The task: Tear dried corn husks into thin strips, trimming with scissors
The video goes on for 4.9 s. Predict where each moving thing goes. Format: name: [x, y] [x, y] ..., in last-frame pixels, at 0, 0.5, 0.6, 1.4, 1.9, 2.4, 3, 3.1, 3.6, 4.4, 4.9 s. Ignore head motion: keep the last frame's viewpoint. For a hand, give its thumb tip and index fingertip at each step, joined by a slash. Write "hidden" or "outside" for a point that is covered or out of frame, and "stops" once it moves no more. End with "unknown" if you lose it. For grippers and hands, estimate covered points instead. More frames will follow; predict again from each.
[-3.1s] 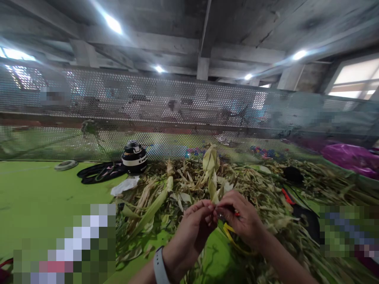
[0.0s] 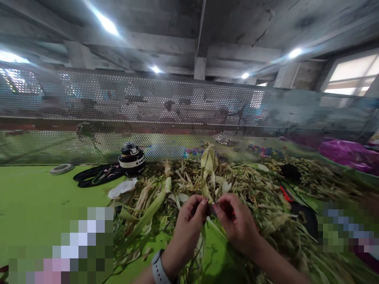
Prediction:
thin pale green corn husk strip: [208, 200] [210, 199] [211, 199] [209, 200] [214, 197] [217, 202] [211, 199] [210, 198] [211, 199] [214, 203] [212, 207]
left hand: [209, 200]/[209, 208] [213, 203]/[212, 208] [213, 204]/[214, 209] [207, 201]/[206, 201] [217, 207]/[216, 204] [221, 211]/[221, 218] [212, 202]/[211, 209] [211, 202]/[209, 205] [211, 203]/[210, 203] [218, 206]/[215, 212] [216, 209]/[214, 215]
right hand: [215, 208]/[216, 207] [216, 207]/[214, 207] [218, 206]/[216, 208] [215, 205]/[211, 203] [217, 202]/[218, 196] [218, 201]/[218, 193] [215, 203]/[217, 209] [212, 206]/[214, 211] [213, 204]/[210, 211] [216, 205]/[220, 212] [214, 204]/[219, 215]

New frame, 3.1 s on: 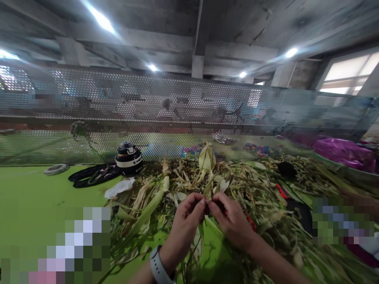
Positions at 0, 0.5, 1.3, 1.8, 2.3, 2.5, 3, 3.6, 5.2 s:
thin pale green corn husk strip: [207, 196] [209, 197] [212, 201] [210, 205] [207, 208] [208, 208] [214, 205] [207, 196] [187, 202]
left hand: [208, 200]/[207, 203] [208, 201]/[208, 201] [215, 204]/[213, 210] [213, 207]/[212, 213] [204, 213]/[208, 213] [204, 212]/[209, 212] [218, 210]/[213, 214] [208, 197]/[201, 209] [184, 202]/[184, 206]
right hand: [210, 204]/[212, 209] [211, 202]/[208, 209] [214, 203]/[217, 210] [212, 202]/[217, 213] [211, 204]/[213, 214] [211, 203]/[214, 214] [217, 197]/[221, 209] [208, 205]/[207, 213] outside

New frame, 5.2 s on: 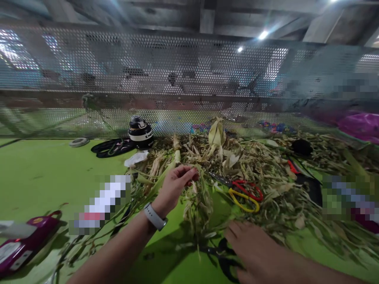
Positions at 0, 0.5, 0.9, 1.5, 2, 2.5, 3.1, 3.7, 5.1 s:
thin pale green corn husk strip: [200, 170] [194, 172] [192, 170] [194, 170] [194, 172] [201, 172] [214, 185] [214, 186] [204, 183]
black-handled scissors: [221, 253] [220, 252] [221, 250] [222, 256] [246, 243] [227, 196] [231, 201] [231, 204] [227, 202]
left hand: [197, 170]/[197, 174] [194, 168]/[194, 170] [190, 166]/[190, 169] [191, 167]/[191, 170] [192, 167]/[191, 170] [198, 171]/[199, 173] [210, 185]/[211, 190] [211, 185]/[210, 189] [204, 181]/[202, 185]
right hand: [238, 266]/[225, 240] [231, 263]/[220, 238] [232, 265]/[224, 244] [242, 277]/[222, 258] [261, 262]/[239, 237] [225, 207]/[227, 190] [226, 210]/[229, 195] [228, 214]/[233, 203] [233, 213]/[228, 202]

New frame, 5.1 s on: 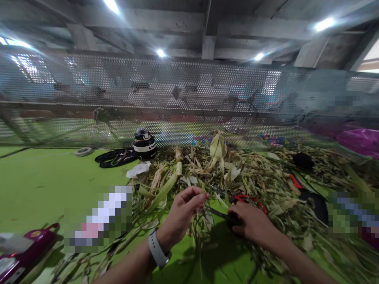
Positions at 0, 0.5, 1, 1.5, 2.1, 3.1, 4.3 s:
thin pale green corn husk strip: [206, 197] [214, 206] [215, 205] [218, 212] [221, 208] [217, 220] [214, 204]
black-handled scissors: [229, 218] [228, 227] stops
small bundle of corn husk strips: [201, 226] [201, 226] [201, 226] [201, 226] [201, 226] [198, 247] [209, 212]
left hand: [206, 195]/[204, 199] [212, 205]/[207, 205] [217, 209]/[211, 211] [218, 217]/[214, 218] [220, 214]/[217, 212] [196, 266]/[205, 249] [212, 216]/[218, 214]
right hand: [235, 230]/[230, 218] [219, 216]/[213, 215] [218, 208]/[217, 215] [221, 215]/[220, 224] [221, 211]/[220, 222] [219, 209]/[220, 218] [217, 197]/[215, 203]

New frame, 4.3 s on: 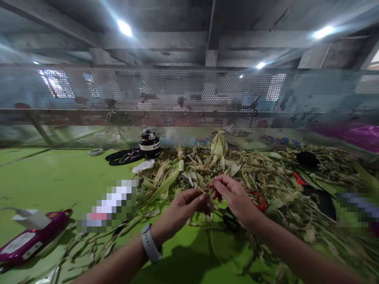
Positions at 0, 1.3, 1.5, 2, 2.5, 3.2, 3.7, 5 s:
thin pale green corn husk strip: [210, 188] [202, 189] [203, 190] [204, 190] [201, 191] [207, 193] [202, 199] [200, 199]
small bundle of corn husk strips: [208, 201] [204, 207] [205, 208] [205, 210] [201, 209] [206, 210] [203, 211] [200, 209]
left hand: [208, 197]/[214, 198] [203, 199]/[204, 191] [201, 201]/[203, 190] [203, 200]/[204, 194] [199, 196]/[200, 192] [206, 202]/[207, 195] [206, 202]/[204, 195] [201, 200]/[202, 204]
right hand: [213, 181]/[212, 188] [206, 195]/[205, 202] [205, 194]/[206, 202] [205, 198]/[208, 207] [200, 210]/[206, 208] [212, 187]/[210, 189] [210, 213]/[201, 206] [205, 231]/[195, 221]

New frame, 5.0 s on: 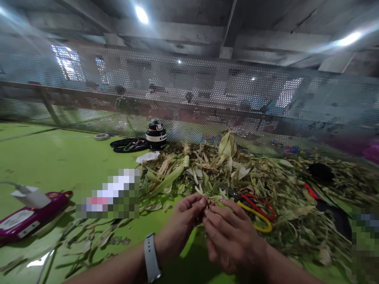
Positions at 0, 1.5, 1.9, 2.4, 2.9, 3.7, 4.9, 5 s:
thin pale green corn husk strip: [208, 200] [211, 197] [214, 203] [216, 202] [220, 208] [216, 210] [210, 208] [210, 208]
small bundle of corn husk strips: [207, 211] [214, 212] [219, 216] [217, 218] [221, 222] [216, 221] [210, 216] [209, 216]
left hand: [210, 202]/[210, 206] [212, 205]/[205, 182] [218, 212]/[212, 204] [217, 213]/[210, 225] [219, 220]/[213, 233] [204, 226]/[208, 231] [207, 212]/[208, 219] [205, 213]/[206, 220]
right hand: [212, 237]/[202, 225] [230, 200]/[224, 190] [220, 209]/[220, 210] [222, 215]/[215, 209] [229, 225]/[221, 225] [221, 220]/[226, 228] [213, 222]/[207, 200] [214, 219]/[208, 205]

